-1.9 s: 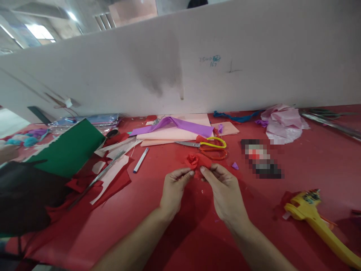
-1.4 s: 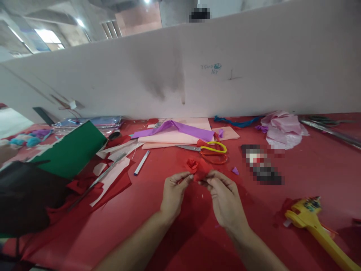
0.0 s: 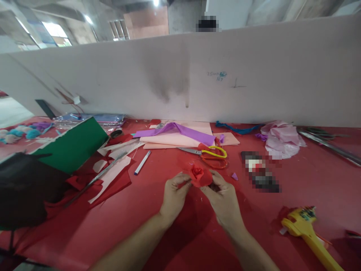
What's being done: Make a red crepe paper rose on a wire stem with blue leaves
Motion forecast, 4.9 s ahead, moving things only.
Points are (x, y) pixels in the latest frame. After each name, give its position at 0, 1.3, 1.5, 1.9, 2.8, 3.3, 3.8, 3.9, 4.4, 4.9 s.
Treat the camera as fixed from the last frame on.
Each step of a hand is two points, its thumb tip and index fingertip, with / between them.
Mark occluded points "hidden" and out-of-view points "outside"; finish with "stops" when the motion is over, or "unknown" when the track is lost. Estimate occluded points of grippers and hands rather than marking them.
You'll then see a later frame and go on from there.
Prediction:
red crepe paper rose: (199, 175) (199, 175) (199, 174) (205, 175) (208, 176) (200, 169) (200, 170) (199, 170) (204, 175) (207, 176)
left hand: (194, 182)/(198, 177) (193, 181)/(196, 180) (193, 179)/(196, 179) (196, 182)/(200, 183) (195, 184)/(200, 178) (192, 179)/(193, 171) (191, 179)/(193, 172) (191, 179)/(193, 172) (195, 181)/(196, 175) (197, 183)/(197, 177)
right hand: (199, 182)/(197, 178) (207, 184)/(207, 166) (209, 181)/(207, 167) (200, 182)/(210, 165) (201, 182)/(214, 165) (203, 180)/(208, 168) (202, 181)/(203, 176) (202, 181)/(203, 177) (216, 174)/(216, 173) (218, 172)/(216, 172)

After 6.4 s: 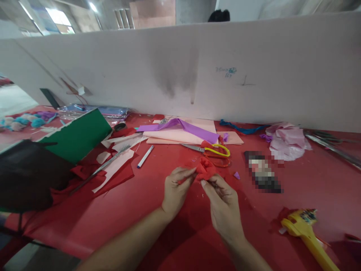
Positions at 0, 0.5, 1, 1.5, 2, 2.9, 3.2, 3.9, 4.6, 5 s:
left hand: (195, 176)/(197, 170) (195, 176)/(197, 170) (195, 178)/(198, 171) (196, 181)/(202, 176) (198, 178)/(198, 175) (199, 182)/(200, 174) (200, 182)/(199, 173) (197, 179)/(195, 173) (197, 179)/(198, 173) (193, 178)/(199, 177)
right hand: (202, 182)/(202, 179) (202, 182)/(200, 178) (203, 181)/(200, 182) (206, 182)/(203, 179) (205, 182)/(203, 179) (206, 182)/(200, 181) (206, 181)/(201, 182) (202, 181)/(198, 176) (204, 177)/(206, 171) (202, 178)/(204, 171)

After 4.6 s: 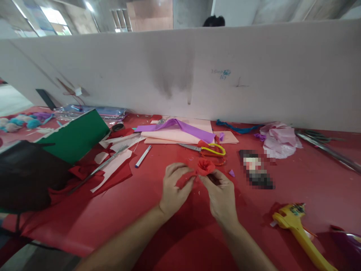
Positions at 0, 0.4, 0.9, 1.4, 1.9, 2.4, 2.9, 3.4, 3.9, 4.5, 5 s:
red crepe paper rose: (205, 167) (202, 168) (200, 167) (198, 167) (198, 168) (193, 173) (192, 173) (187, 171) (193, 165) (193, 164) (190, 167)
left hand: (193, 177)/(193, 171) (189, 175)/(194, 175) (189, 177)/(194, 174) (190, 172)/(191, 170) (194, 174)/(200, 174) (194, 175)/(193, 173) (194, 175)/(193, 173) (192, 175)/(190, 170) (192, 174)/(190, 169) (191, 172)/(189, 170) (192, 175)/(193, 172)
right hand: (200, 175)/(202, 169) (198, 175)/(200, 169) (197, 176)/(197, 172) (195, 176)/(196, 172) (195, 177)/(197, 173) (199, 180)/(201, 174) (201, 176)/(201, 180) (197, 178)/(197, 175) (195, 175)/(196, 174) (196, 176)/(195, 173) (194, 177)/(193, 178)

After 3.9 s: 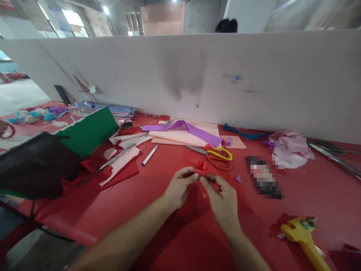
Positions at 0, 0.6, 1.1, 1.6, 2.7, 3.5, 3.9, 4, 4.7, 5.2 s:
red crepe paper rose: (200, 167) (201, 167) (198, 170) (195, 177) (199, 171) (199, 178) (203, 183) (203, 181) (200, 166) (198, 169)
left hand: (199, 176)/(198, 172) (199, 174)/(197, 172) (201, 177)/(201, 174) (201, 181)/(199, 175) (202, 178)/(200, 177) (202, 179)/(201, 186) (203, 184)/(201, 185) (203, 182)/(202, 184) (198, 175)/(197, 174) (197, 177)/(195, 174)
right hand: (203, 178)/(203, 176) (203, 178)/(202, 176) (202, 180)/(200, 180) (202, 182)/(200, 186) (210, 176)/(208, 180) (211, 178)/(210, 189) (214, 177)/(213, 180) (216, 177)/(214, 178) (200, 179)/(200, 178) (199, 181)/(199, 180)

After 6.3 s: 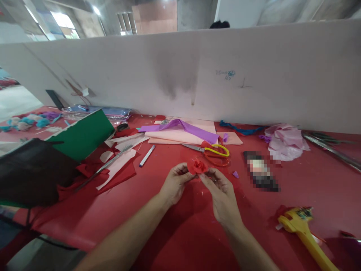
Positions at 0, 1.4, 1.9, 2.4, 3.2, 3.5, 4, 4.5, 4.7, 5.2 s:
red crepe paper rose: (197, 166) (188, 165) (188, 175) (185, 157) (194, 161) (194, 161) (193, 159) (184, 145) (168, 138) (197, 158)
yellow hot glue gun: (300, 225) (300, 225) (283, 220) (267, 215) (225, 192) (225, 192) (271, 217) (293, 225) (300, 227) (300, 227)
left hand: (197, 173)/(195, 168) (193, 173)/(190, 169) (190, 175)/(187, 172) (186, 166)/(182, 167) (191, 170)/(187, 168) (192, 169)/(187, 168) (190, 167)/(186, 167) (182, 157)/(181, 156) (171, 148)/(171, 147) (195, 168)/(191, 167)

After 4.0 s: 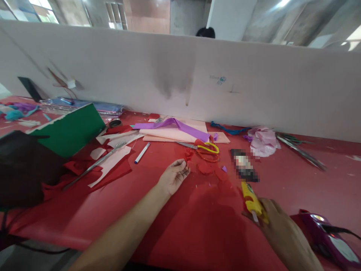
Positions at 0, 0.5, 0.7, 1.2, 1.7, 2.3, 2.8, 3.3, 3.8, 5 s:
red crepe paper rose: (188, 154) (181, 142) (166, 134) (192, 154) (187, 153) (192, 155) (192, 158) (198, 163) (200, 165) (204, 170)
yellow hot glue gun: (252, 202) (268, 206) (273, 207) stops
red crepe paper petal: (221, 175) (221, 175) (221, 175) (219, 174) (221, 173) (203, 165) (211, 168) (204, 177) stops
left hand: (186, 162)/(182, 162) (179, 153)/(178, 151) (168, 144)/(168, 143) (190, 163)/(186, 162) (186, 162)/(184, 160) (193, 164)/(188, 163) (198, 167)/(192, 166) (202, 172)/(199, 167) (203, 172)/(200, 167) (206, 178)/(202, 173)
right hand: (252, 208)/(253, 210) (269, 204)/(264, 196) (237, 177)/(231, 178) (222, 176)/(221, 177) (224, 177)/(223, 178) (207, 172)/(207, 167) (210, 171)/(207, 171) (206, 175)/(207, 175) (207, 175)/(213, 176) (206, 175)/(212, 176)

